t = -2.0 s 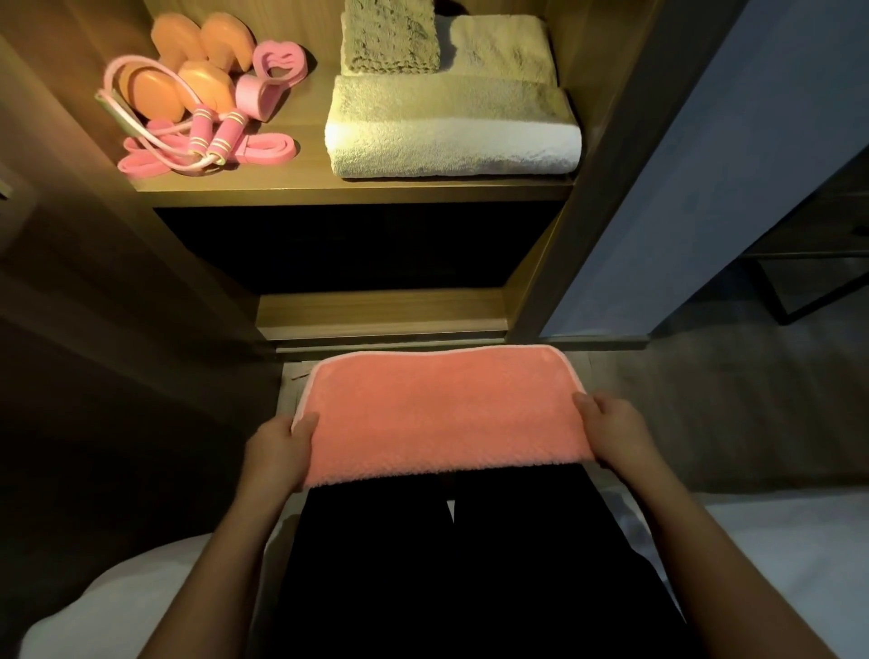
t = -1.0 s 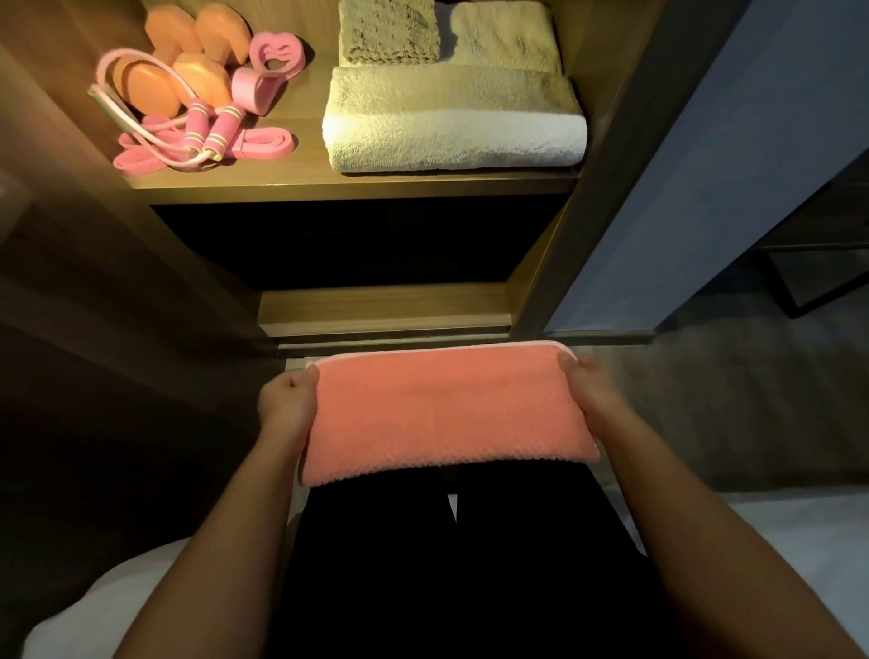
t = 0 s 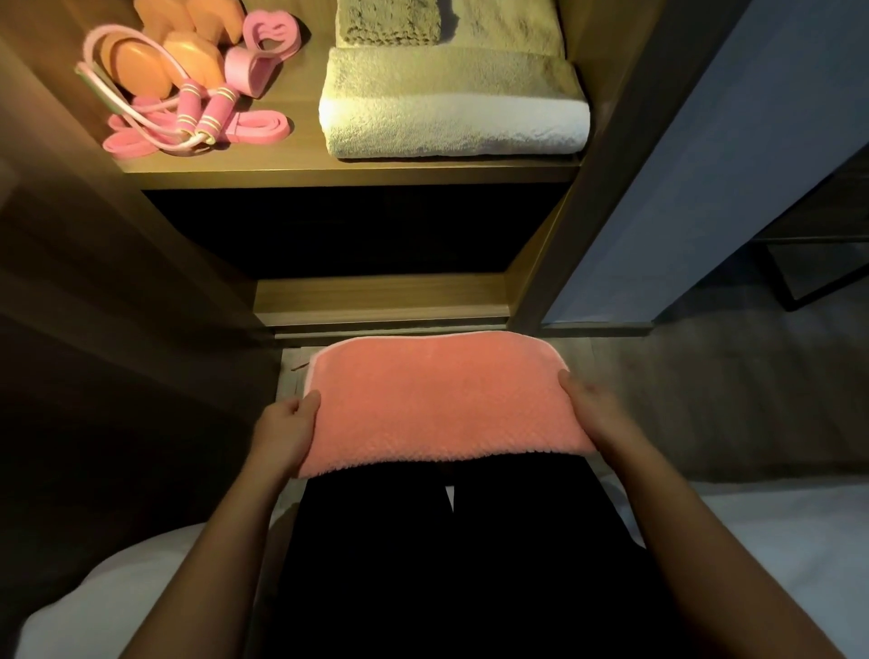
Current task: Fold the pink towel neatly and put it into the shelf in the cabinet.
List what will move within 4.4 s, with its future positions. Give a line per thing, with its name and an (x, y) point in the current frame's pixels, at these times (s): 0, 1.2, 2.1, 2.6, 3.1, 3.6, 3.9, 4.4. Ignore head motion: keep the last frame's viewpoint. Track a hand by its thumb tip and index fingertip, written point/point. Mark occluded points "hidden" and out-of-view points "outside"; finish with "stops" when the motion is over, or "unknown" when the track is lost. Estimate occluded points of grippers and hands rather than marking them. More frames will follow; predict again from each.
pink towel: (441, 399) (452, 335) (437, 325) (405, 342) (384, 317) (390, 306) (399, 310) (404, 300)
left hand: (311, 388)/(318, 413) (420, 271)/(423, 292) (402, 291)/(418, 292) (342, 261)/(351, 277) (327, 245)/(314, 267) (317, 224)/(340, 243) (325, 245)/(338, 261) (320, 247)/(330, 253)
right hand: (564, 367)/(556, 398) (476, 275)/(479, 291) (483, 288)/(473, 288) (471, 326)/(478, 258) (465, 345)/(461, 337) (464, 341)/(479, 275) (457, 333)/(466, 288) (487, 330)/(480, 286)

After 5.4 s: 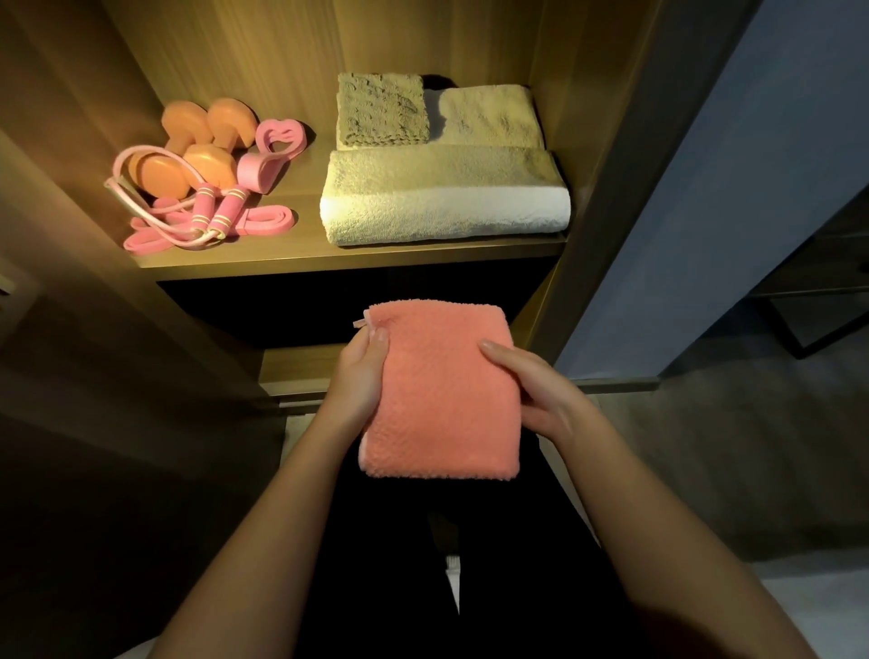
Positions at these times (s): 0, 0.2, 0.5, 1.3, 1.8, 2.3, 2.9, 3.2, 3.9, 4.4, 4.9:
pink towel: (441, 390) (449, 375) (465, 315) (493, 172) (514, 163) (515, 164) (514, 156) (515, 154) (510, 143) stops
left hand: (380, 321)/(403, 334) (380, 306)/(395, 327) (396, 237)/(409, 279) (437, 147)/(435, 156) (460, 139)/(463, 145) (466, 135)/(468, 141) (466, 137)/(446, 131) (478, 126)/(473, 145) (499, 155)/(489, 135) (497, 178)/(483, 139) (494, 159)/(476, 131)
right hand: (473, 348)/(464, 348) (487, 318)/(483, 313) (514, 246)/(503, 241) (549, 171)/(541, 171) (554, 171)/(560, 171) (556, 182)/(548, 199) (561, 198)/(550, 209) (553, 164)/(544, 189) (553, 160)/(547, 152) (512, 173)/(528, 146) (503, 165)/(522, 138)

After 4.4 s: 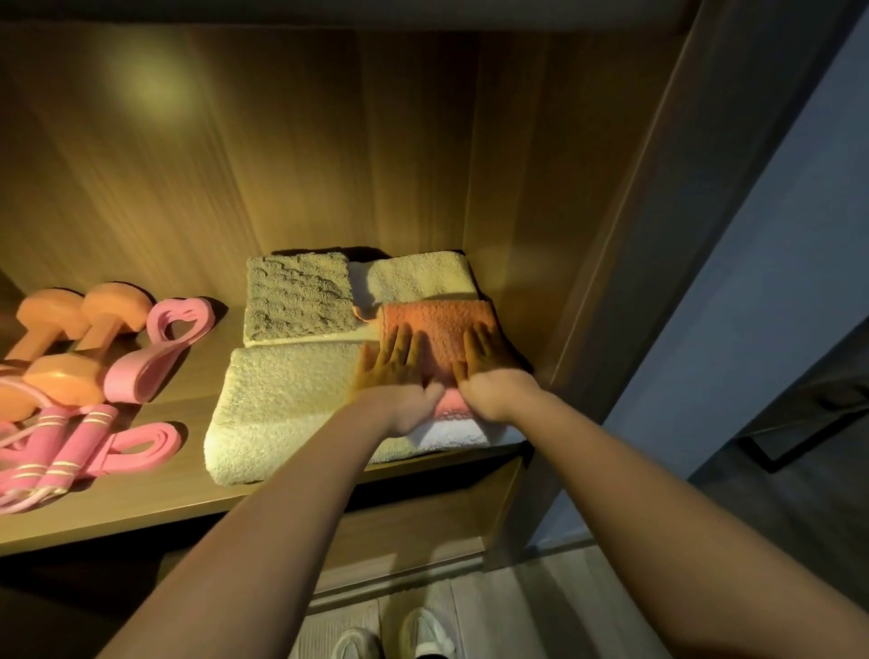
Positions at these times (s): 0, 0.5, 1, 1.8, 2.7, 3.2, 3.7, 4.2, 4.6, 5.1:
small gray textured towel: (300, 296) (300, 296) (300, 296) (299, 294) (278, 375) (310, 416) (311, 379) stops
left hand: (440, 375)/(419, 326) (434, 352)/(410, 316) (294, 331)/(295, 277) (290, 311)/(292, 273) (202, 298)/(208, 333) (251, 382)/(250, 393) (260, 337)/(264, 356) (255, 327)/(248, 335) (302, 377)/(291, 333) (303, 380)/(290, 339)
right hand: (457, 361)/(471, 326) (445, 351)/(463, 316) (351, 326)/(340, 273) (330, 317)/(327, 298) (352, 310)/(354, 335) (361, 348)/(357, 363) (363, 330)/(369, 343) (374, 323)/(371, 323) (327, 378)/(331, 335) (332, 383)/(335, 341)

